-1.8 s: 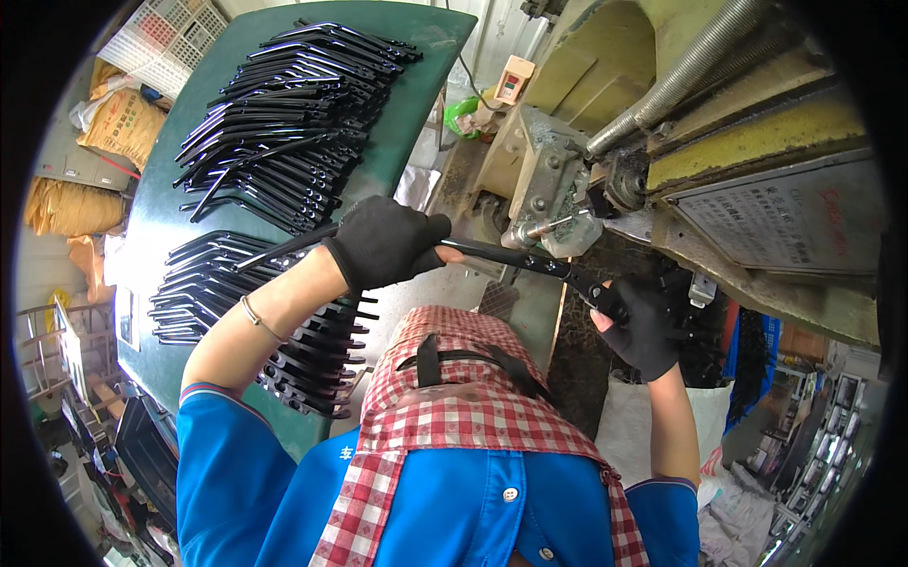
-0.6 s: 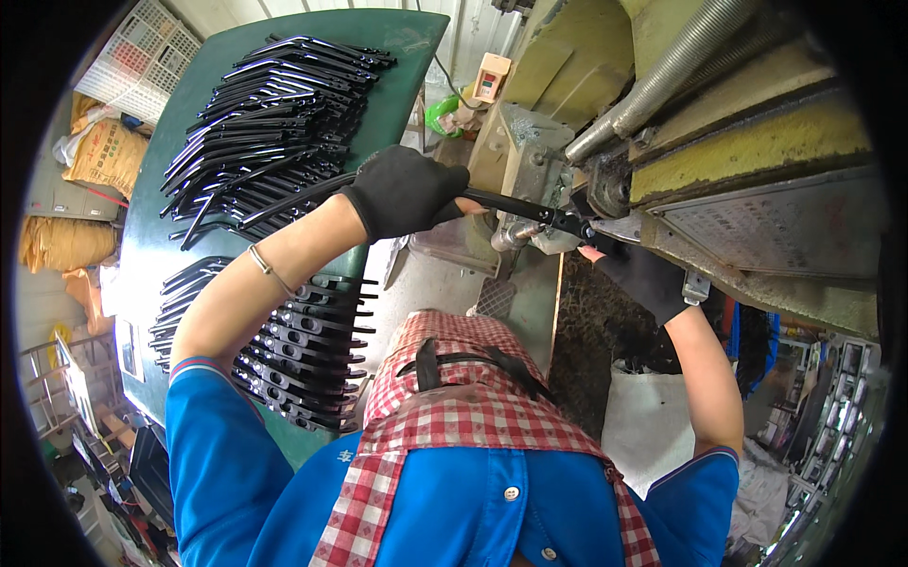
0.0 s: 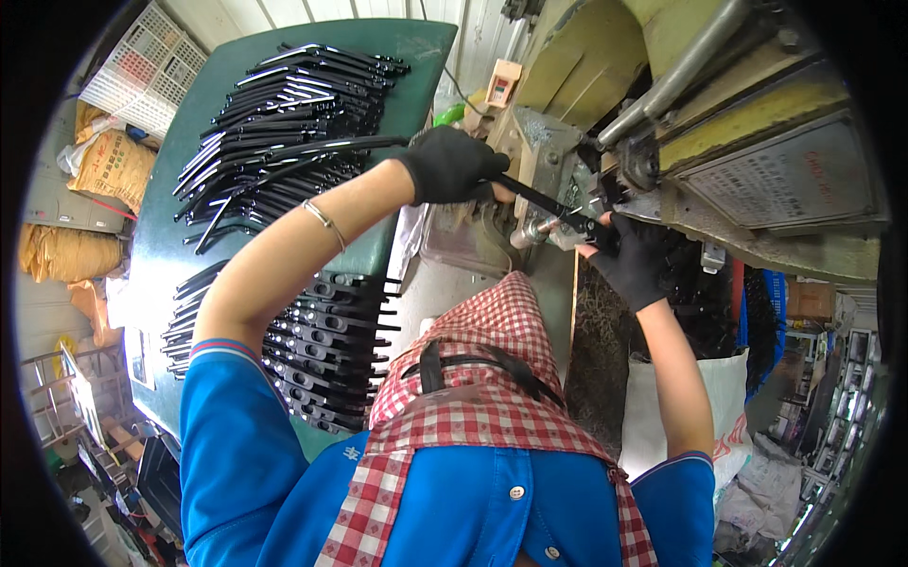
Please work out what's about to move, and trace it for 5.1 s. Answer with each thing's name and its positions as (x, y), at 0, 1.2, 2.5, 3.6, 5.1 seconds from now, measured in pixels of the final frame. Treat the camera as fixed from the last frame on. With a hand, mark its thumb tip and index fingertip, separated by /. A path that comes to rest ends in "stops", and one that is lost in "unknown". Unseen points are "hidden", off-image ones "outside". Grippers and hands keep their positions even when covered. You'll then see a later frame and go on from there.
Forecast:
black bent wiper arm: (454, 160) (268, 283) (283, 277) hidden hidden
black bent wiper arm: hidden hidden (272, 221) (455, 274) (457, 181)
black wiper arm mounting head: (603, 237) (368, 286) (361, 286) hidden hidden
black wiper arm mounting head: hidden hidden hidden (625, 273) (594, 224)
left hand: (498, 195)/(486, 174) (283, 316)/(294, 305) (296, 232)/(305, 213) (511, 289)/(501, 273) (517, 210)/(514, 196)
right hand: (585, 244)/(601, 217) (561, 215)/(569, 214) (663, 292)/(668, 278) (672, 255)/(666, 269) (611, 221)/(594, 238)

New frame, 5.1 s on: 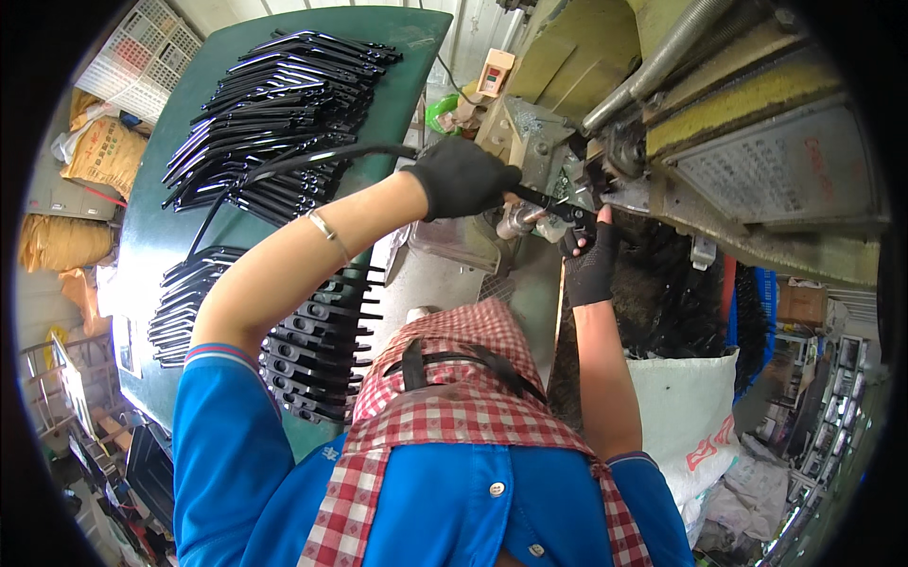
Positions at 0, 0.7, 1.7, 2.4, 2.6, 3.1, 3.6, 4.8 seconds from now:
black bent wiper arm: (447, 170) (429, 166) (254, 266) hidden hidden hidden hidden hidden
black bent wiper arm: (244, 180) (244, 180) (244, 180) (303, 177) (379, 220) (397, 212) (425, 183) (430, 158)
black wiper arm mounting head: (586, 220) (588, 222) (347, 275) hidden hidden hidden hidden hidden
black wiper arm mounting head: hidden hidden hidden (630, 293) (594, 270) (577, 275) (592, 236) (588, 225)
left hand: (506, 200)/(504, 187) (483, 197)/(476, 179) (245, 241)/(242, 219) (322, 185)/(339, 166) (429, 227)/(425, 209) (452, 244)/(428, 224) (482, 208)/(450, 190) (471, 193)/(471, 174)
right hand: (603, 217)/(585, 233) (554, 211)/(560, 208) (570, 200)/(567, 204) (625, 305)/(632, 287) (608, 275)/(598, 262) (580, 258)/(589, 277) (598, 223)/(599, 212) (569, 261)/(573, 262)

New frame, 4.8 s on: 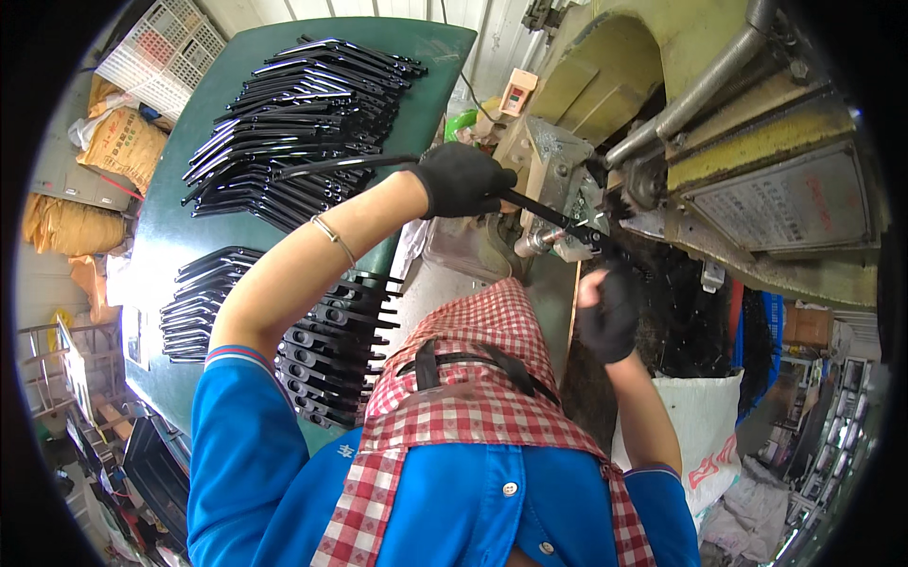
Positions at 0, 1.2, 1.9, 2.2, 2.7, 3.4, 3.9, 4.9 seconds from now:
black bent wiper arm: (454, 173) (262, 261) (291, 263) (291, 263) (291, 263) hidden hidden hidden
black bent wiper arm: hidden hidden (270, 223) (270, 217) (287, 201) (441, 232) (441, 222) (468, 183)
black wiper arm mounting head: (603, 244) (369, 282) (369, 282) (369, 282) (369, 282) hidden hidden hidden
black wiper arm mounting head: hidden hidden hidden hidden hidden (598, 285) (606, 292) (601, 238)
left hand: (493, 209)/(494, 191) (260, 279)/(261, 271) (283, 237)/(288, 221) (285, 225)/(292, 214) (303, 209)/(316, 193) (505, 259)/(499, 236) (505, 257)/(492, 235) (516, 210)/(502, 192)
right hand: (585, 279)/(589, 280) (586, 215)/(588, 222) (581, 219)/(582, 219) (582, 217)/(584, 214) (586, 229)/(599, 222) (618, 285)/(606, 289) (618, 282)/(618, 288) (609, 234)/(611, 218)

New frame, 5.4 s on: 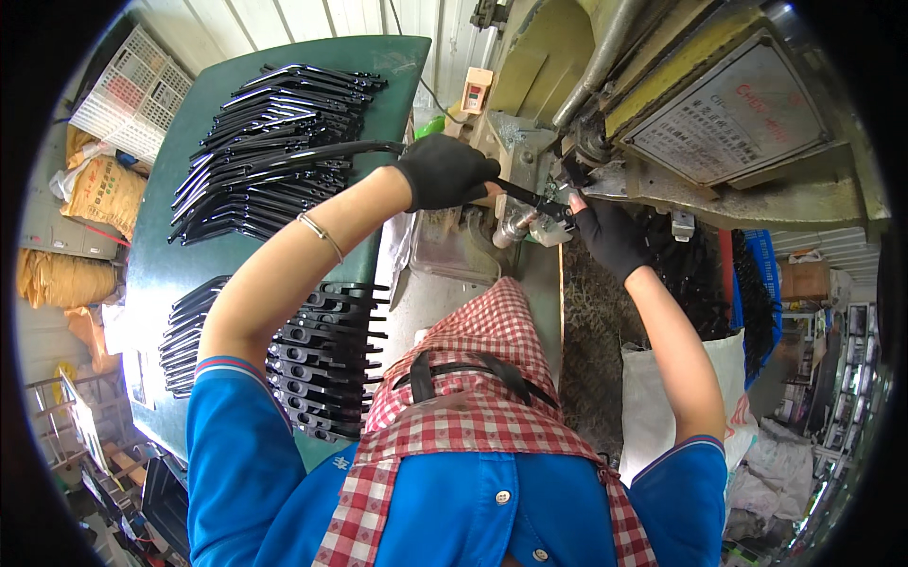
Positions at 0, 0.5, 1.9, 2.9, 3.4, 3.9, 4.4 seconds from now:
black bent wiper arm: (443, 163) (429, 184) (278, 286) hidden hidden hidden hidden
black bent wiper arm: hidden hidden (256, 231) (396, 236) (409, 237) (432, 224) (436, 180)
black wiper arm mounting head: (575, 220) (581, 228) (355, 297) hidden hidden hidden hidden
black wiper arm mounting head: hidden hidden hidden (599, 253) (594, 255) (594, 243) (585, 226)
left hand: (490, 196)/(483, 180) (473, 208)/(472, 191) (267, 254)/(270, 228) (446, 247)/(432, 231) (477, 253)/(450, 241) (493, 239)/(466, 227) (500, 204)/(478, 189)
right hand: (572, 202)/(575, 206) (543, 250)/(545, 249) (555, 199)/(554, 190) (628, 246)/(614, 235) (593, 237)/(589, 241) (596, 224)/(594, 226) (597, 217)/(598, 232)

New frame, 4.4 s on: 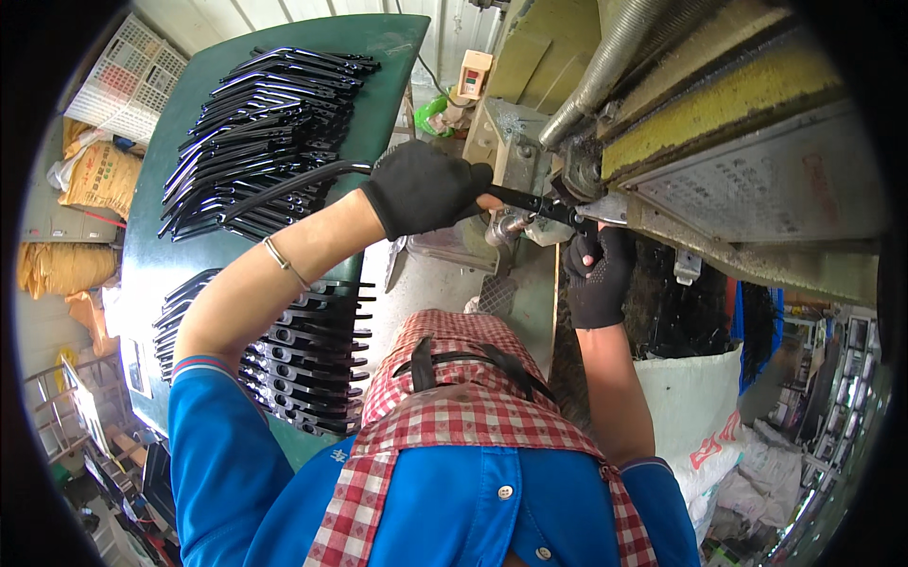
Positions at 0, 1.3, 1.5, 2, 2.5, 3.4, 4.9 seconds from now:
black bent wiper arm: (423, 177) (409, 173) (406, 178) (252, 252) (258, 263) hidden hidden
black wiper arm mounting head: (587, 225) (573, 225) (572, 204) (376, 268) (355, 265) hidden hidden
left hand: (492, 206)/(469, 187) (470, 200)/(463, 187) (476, 205)/(490, 192) (270, 256)/(278, 252) (264, 253)/(264, 241) (233, 227)/(241, 214) (300, 181)/(309, 157)
right hand: (598, 223)/(598, 240) (546, 214)/(552, 208) (541, 209)/(551, 209) (544, 208)/(553, 202) (573, 202)/(573, 202) (722, 284)/(732, 299) (691, 257)/(700, 250)

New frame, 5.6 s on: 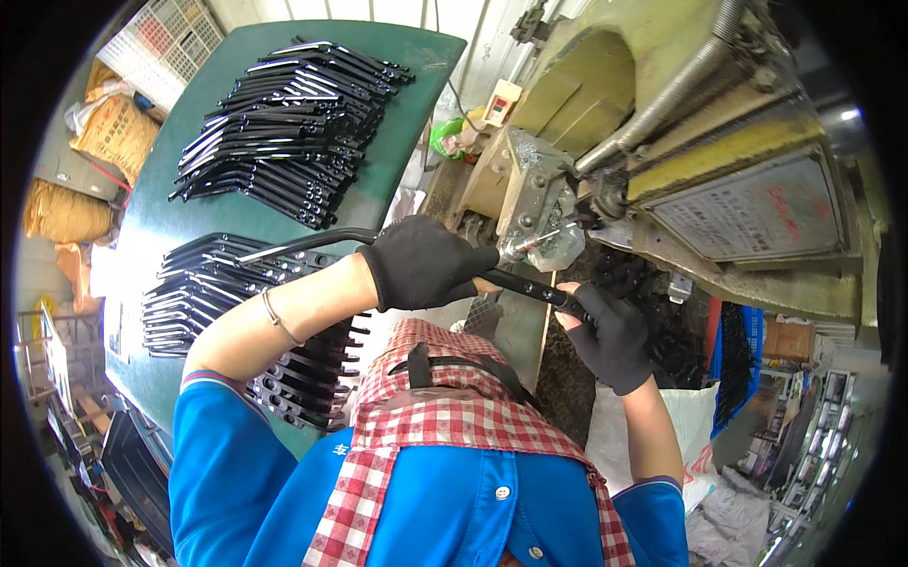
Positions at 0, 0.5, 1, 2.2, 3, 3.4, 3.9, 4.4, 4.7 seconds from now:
black bent wiper arm: (423, 255) (416, 263) (437, 221) (459, 177) (441, 195) (436, 191) (283, 243) (268, 253) (268, 253)
black wiper arm mounting head: (582, 309) (559, 309) (588, 271) (587, 243) (576, 254) (576, 254) (416, 267) (361, 285) (361, 285)
left hand: (471, 291)/(474, 265) (463, 296)/(459, 274) (491, 251)/(483, 228) (501, 222)/(491, 205) (481, 228)/(483, 209) (482, 226)/(491, 202) (314, 251)/(327, 244) (275, 228)/(278, 208) (272, 226)/(288, 201)
right hand: (564, 312)/(566, 289) (536, 314)/(536, 288) (575, 285)/(590, 257) (568, 260)/(589, 248) (562, 269)/(584, 260) (544, 246)/(550, 240) (544, 239)/(554, 243) (569, 236)/(567, 237) (555, 232)/(555, 232)

